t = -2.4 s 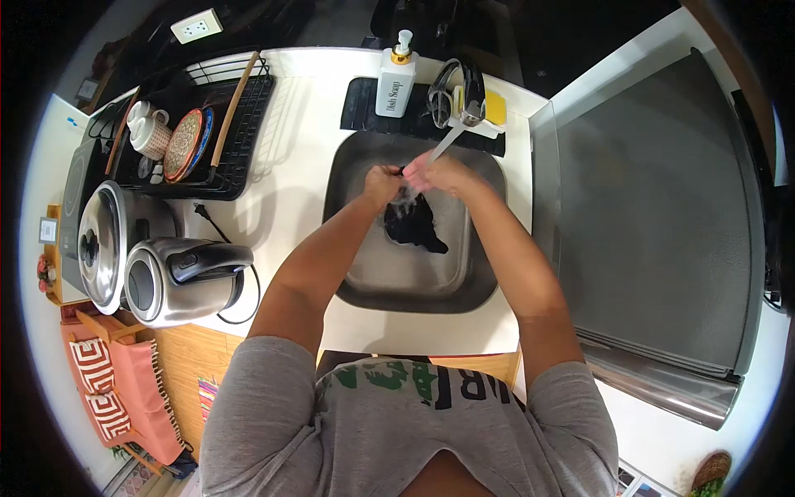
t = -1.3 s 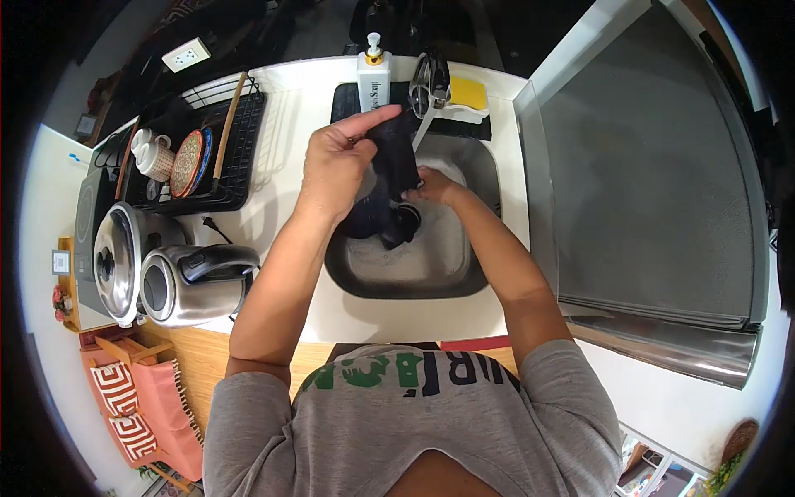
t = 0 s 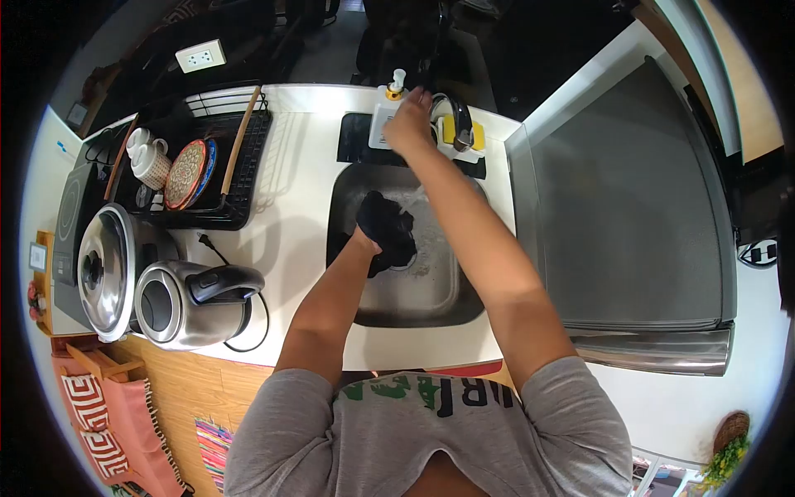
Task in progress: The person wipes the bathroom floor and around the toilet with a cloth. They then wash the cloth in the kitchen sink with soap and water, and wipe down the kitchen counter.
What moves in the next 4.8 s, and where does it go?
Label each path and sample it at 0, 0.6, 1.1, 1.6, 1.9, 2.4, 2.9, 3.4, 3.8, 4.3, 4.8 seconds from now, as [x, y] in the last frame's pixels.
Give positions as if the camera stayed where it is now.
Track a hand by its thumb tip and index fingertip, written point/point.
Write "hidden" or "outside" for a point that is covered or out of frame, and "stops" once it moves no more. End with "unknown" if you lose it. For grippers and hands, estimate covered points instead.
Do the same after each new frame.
black cloth: [388, 231] [374, 240] [401, 266] [414, 268] [406, 274] [407, 274] [403, 272] [395, 281] [384, 279] stops
white dish soap pump bottle: [386, 117] [398, 176] [450, 261] [448, 265] [446, 265] [445, 264] [447, 264] [446, 245] [409, 240] [386, 166] [395, 116]
left hand: [384, 195]/[392, 200] [394, 238]/[399, 222] [406, 227]/[400, 234] [439, 280]/[435, 272] [431, 271]/[431, 270] [427, 248]/[420, 260] [419, 282]/[416, 278] [397, 268]/[392, 262] [373, 245]/[390, 251] [383, 251]/[387, 255] [384, 264]/[376, 261]
right hand: [392, 116]/[412, 90] [395, 192]/[405, 144] [444, 266]/[464, 249] [459, 229]/[456, 237] [459, 231]/[457, 240] [463, 228]/[462, 236] [456, 255]/[467, 254] [485, 238]/[488, 230] [433, 219]/[436, 215] [404, 128]/[409, 121] [410, 78]/[409, 86]

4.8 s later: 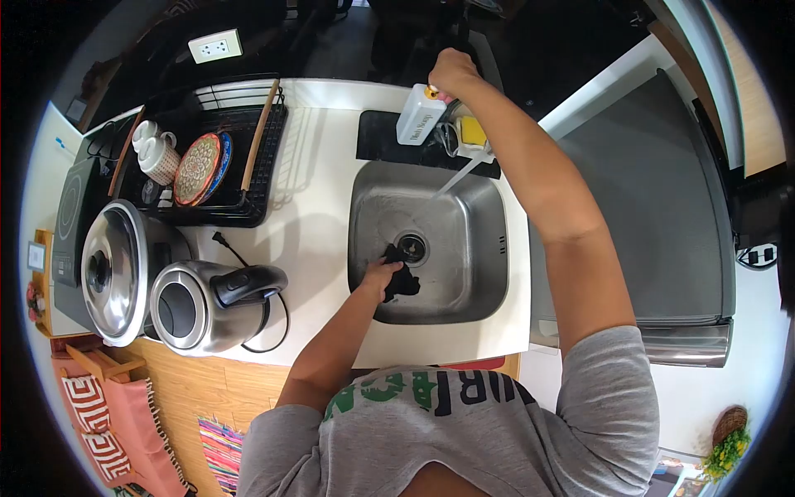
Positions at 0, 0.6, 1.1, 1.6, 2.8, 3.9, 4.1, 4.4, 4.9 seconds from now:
black cloth: [400, 277] [401, 275] [404, 275] [426, 258] [447, 252] [422, 255] [425, 262] [427, 251] [449, 258]
left hand: [404, 262]/[394, 259] [404, 265]/[398, 260] [407, 265]/[401, 258] [424, 256]/[427, 239] [414, 217]/[419, 228] [396, 223]/[413, 230] [436, 248]/[444, 252] [435, 250]/[439, 253] [442, 279]/[424, 272]
right hand: [439, 80]/[437, 87] [438, 78]/[436, 86] [434, 80]/[436, 87] [468, 222]/[452, 236] [485, 241]/[471, 232] [458, 269]/[457, 261] [412, 267]/[412, 260] [424, 240]/[430, 243] [463, 244]/[464, 244]

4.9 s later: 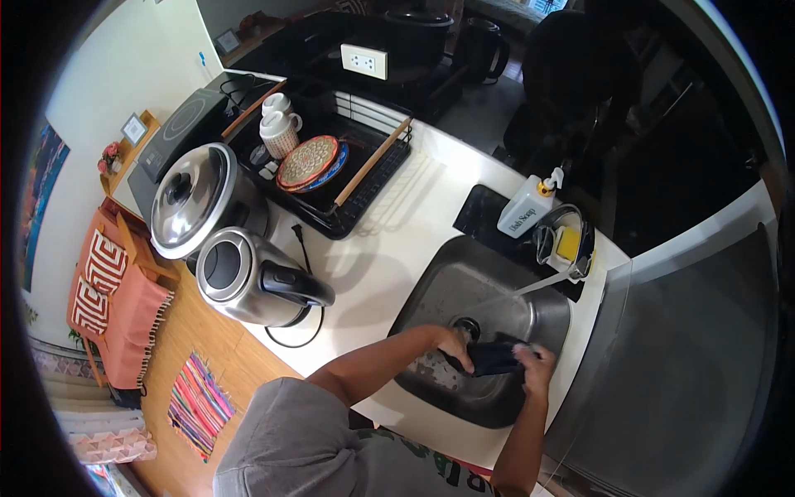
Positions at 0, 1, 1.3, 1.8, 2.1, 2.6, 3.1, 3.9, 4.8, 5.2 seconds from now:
black cloth: [492, 358] [461, 347] [466, 357] [464, 330] [470, 340] [468, 358] [483, 345] [476, 335] [467, 347] [469, 336]
left hand: [474, 373]/[464, 358] [455, 330]/[468, 334] [452, 367]/[454, 366] [460, 313]/[467, 324] [485, 327]/[486, 337] [483, 340]/[482, 343] [492, 333]/[497, 339] [466, 309]/[486, 320] [477, 343]/[480, 344] [470, 297]/[485, 313]
right hand: [512, 350]/[513, 351] [457, 332]/[463, 336] [487, 310]/[479, 314] [473, 334]/[476, 330] [492, 317]/[492, 328] [474, 349]/[484, 325] [487, 319]/[489, 324] [503, 340]/[484, 339] [490, 325]/[477, 330] [486, 349]/[497, 331]

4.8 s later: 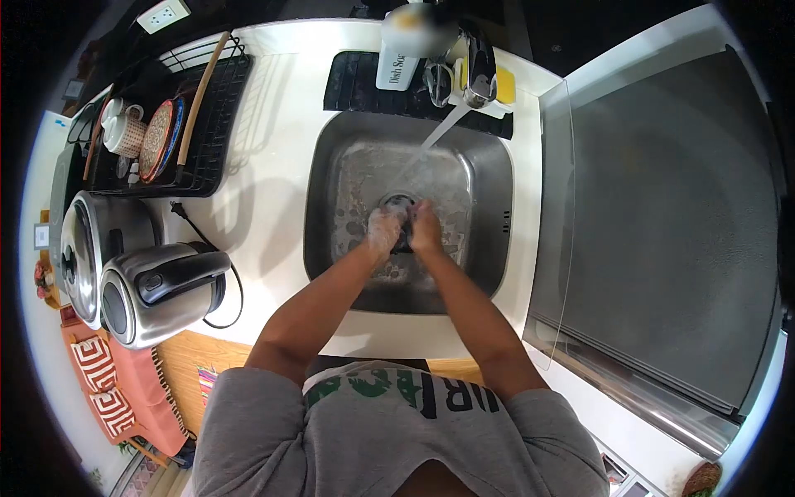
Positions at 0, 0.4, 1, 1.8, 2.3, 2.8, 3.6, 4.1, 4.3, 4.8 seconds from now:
black cloth: [402, 231] [391, 222] [389, 227] [384, 217] [392, 215] [398, 215] [388, 187] [403, 202] [411, 167] [396, 179]
left hand: [411, 224]/[415, 222] [361, 181]/[391, 192] [377, 203]/[379, 209] [403, 182]/[402, 163] [433, 159]/[438, 140] [439, 148]/[428, 146] [405, 118]/[397, 128] [424, 139]/[421, 82] [449, 107]/[436, 36] [384, 123]/[389, 78]
right hand: [418, 198]/[407, 208] [423, 227]/[428, 201] [387, 172]/[397, 175] [397, 166]/[394, 166] [405, 163]/[394, 168] [422, 137]/[423, 119] [406, 155]/[408, 142] [419, 131]/[419, 118] [418, 148]/[405, 149] [412, 157]/[428, 139]

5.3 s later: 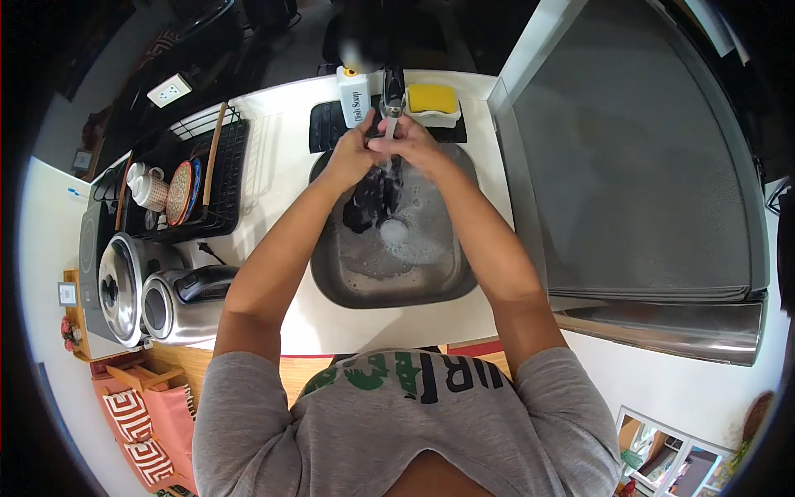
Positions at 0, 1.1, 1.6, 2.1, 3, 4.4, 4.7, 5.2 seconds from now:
black cloth: [374, 195] [376, 202] [361, 159] [369, 201] [364, 205] [371, 197] [378, 185] [395, 166]
left hand: [388, 154]/[374, 115] [386, 169]/[379, 126] [365, 99]/[339, 48] [351, 186]/[340, 148] [359, 215]/[355, 199] [369, 174]/[357, 158] [384, 158]/[389, 143] [380, 210]/[367, 207]
right hand: [374, 142]/[376, 129] [370, 157]/[376, 147] [379, 174]/[380, 173] [381, 172]/[378, 166] [370, 213]/[375, 202] [372, 150]/[375, 148] [358, 138]/[369, 131] [396, 112]/[387, 104]

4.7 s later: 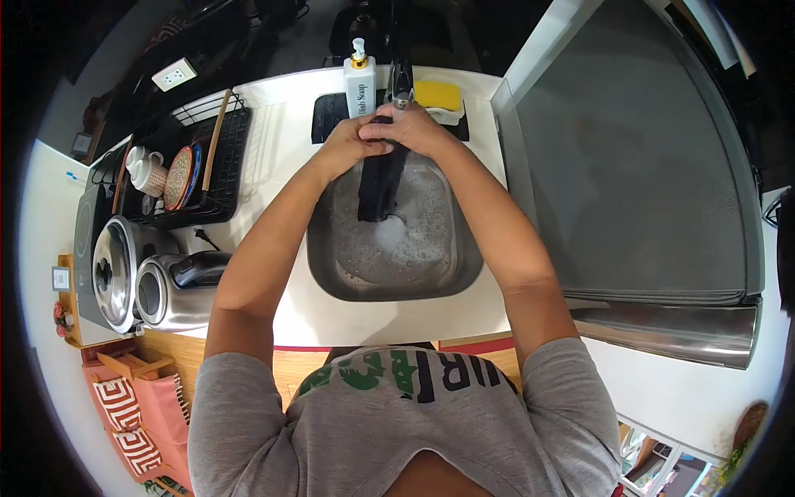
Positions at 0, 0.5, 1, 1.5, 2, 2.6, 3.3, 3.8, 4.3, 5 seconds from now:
black cloth: [380, 178] [397, 160] [392, 182] [382, 168] [361, 157] [377, 183] [370, 172] [382, 179] [355, 122] [382, 179]
left hand: [388, 151]/[393, 136] [379, 204]/[366, 200] [402, 168]/[409, 144] [392, 121]/[387, 123] [363, 107]/[353, 107] [397, 147]/[388, 99] [355, 126]/[348, 86] [382, 131]/[380, 86] [335, 40]/outside [397, 138]/[381, 87]
right hand: [363, 129]/[374, 124] [403, 106]/[394, 97] [386, 134]/[394, 127] [395, 141]/[387, 147] [390, 175]/[393, 166] [381, 138]/[382, 124] [392, 162]/[390, 159] [383, 121]/[386, 117] [393, 172]/[394, 176] [379, 127]/[383, 121]

